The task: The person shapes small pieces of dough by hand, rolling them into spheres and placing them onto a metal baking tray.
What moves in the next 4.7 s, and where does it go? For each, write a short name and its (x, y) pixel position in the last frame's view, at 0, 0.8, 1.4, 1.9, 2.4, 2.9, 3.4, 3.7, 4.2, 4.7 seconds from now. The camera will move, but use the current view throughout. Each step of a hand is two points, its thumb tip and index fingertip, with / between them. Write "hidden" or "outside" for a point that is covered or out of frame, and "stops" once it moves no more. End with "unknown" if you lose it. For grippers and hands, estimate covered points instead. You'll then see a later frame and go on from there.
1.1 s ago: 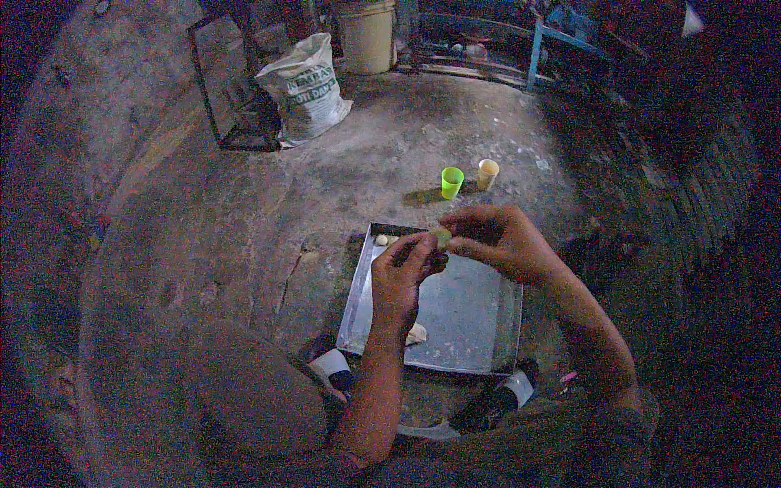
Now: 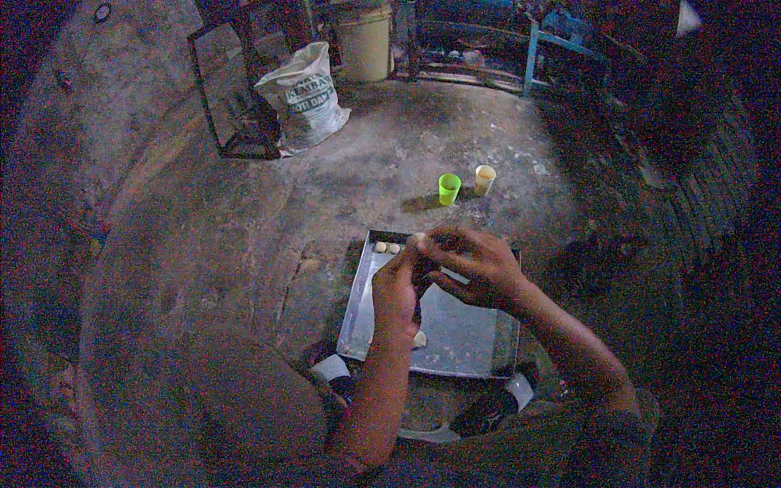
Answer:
small pale dough piece: (420, 240) (446, 239) (444, 231) (426, 227) (425, 228) (425, 234) (438, 226) (433, 224) (436, 246) (441, 248)
left hand: (409, 240)/(428, 242) (444, 248)/(452, 249) (445, 245)/(444, 233) (432, 236)/(425, 216) (431, 234)/(423, 212) (424, 240)/(420, 227) (428, 235)/(422, 224) (430, 238)/(424, 222) (430, 247)/(431, 239) (434, 258)/(432, 239)
right hand: (438, 272)/(422, 243) (450, 243)/(444, 236) (457, 227)/(453, 221) (441, 246)/(438, 227) (443, 244)/(447, 225) (435, 233)/(432, 228) (447, 224)/(447, 224) (444, 233)/(448, 227) (447, 258)/(455, 252) (450, 239)/(451, 241)

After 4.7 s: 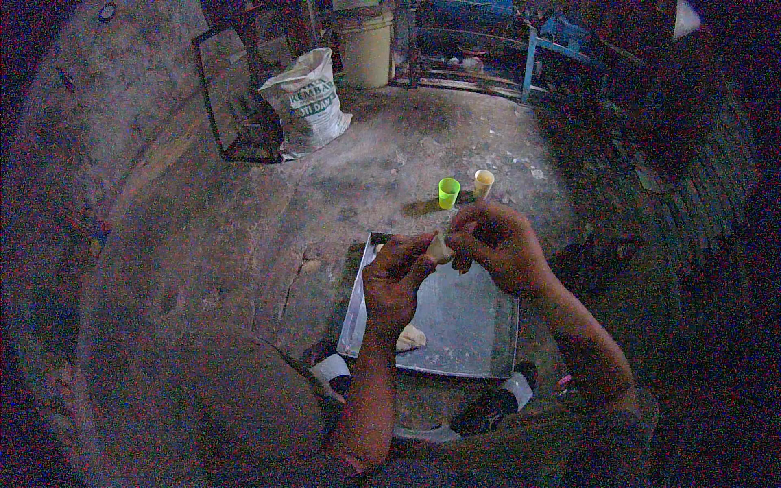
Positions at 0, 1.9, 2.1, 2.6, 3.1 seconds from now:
right hand: (449, 238)/(450, 241) (447, 267)/(433, 242) (449, 275)/(435, 251) (444, 264)/(446, 251) (448, 259)/(445, 249)

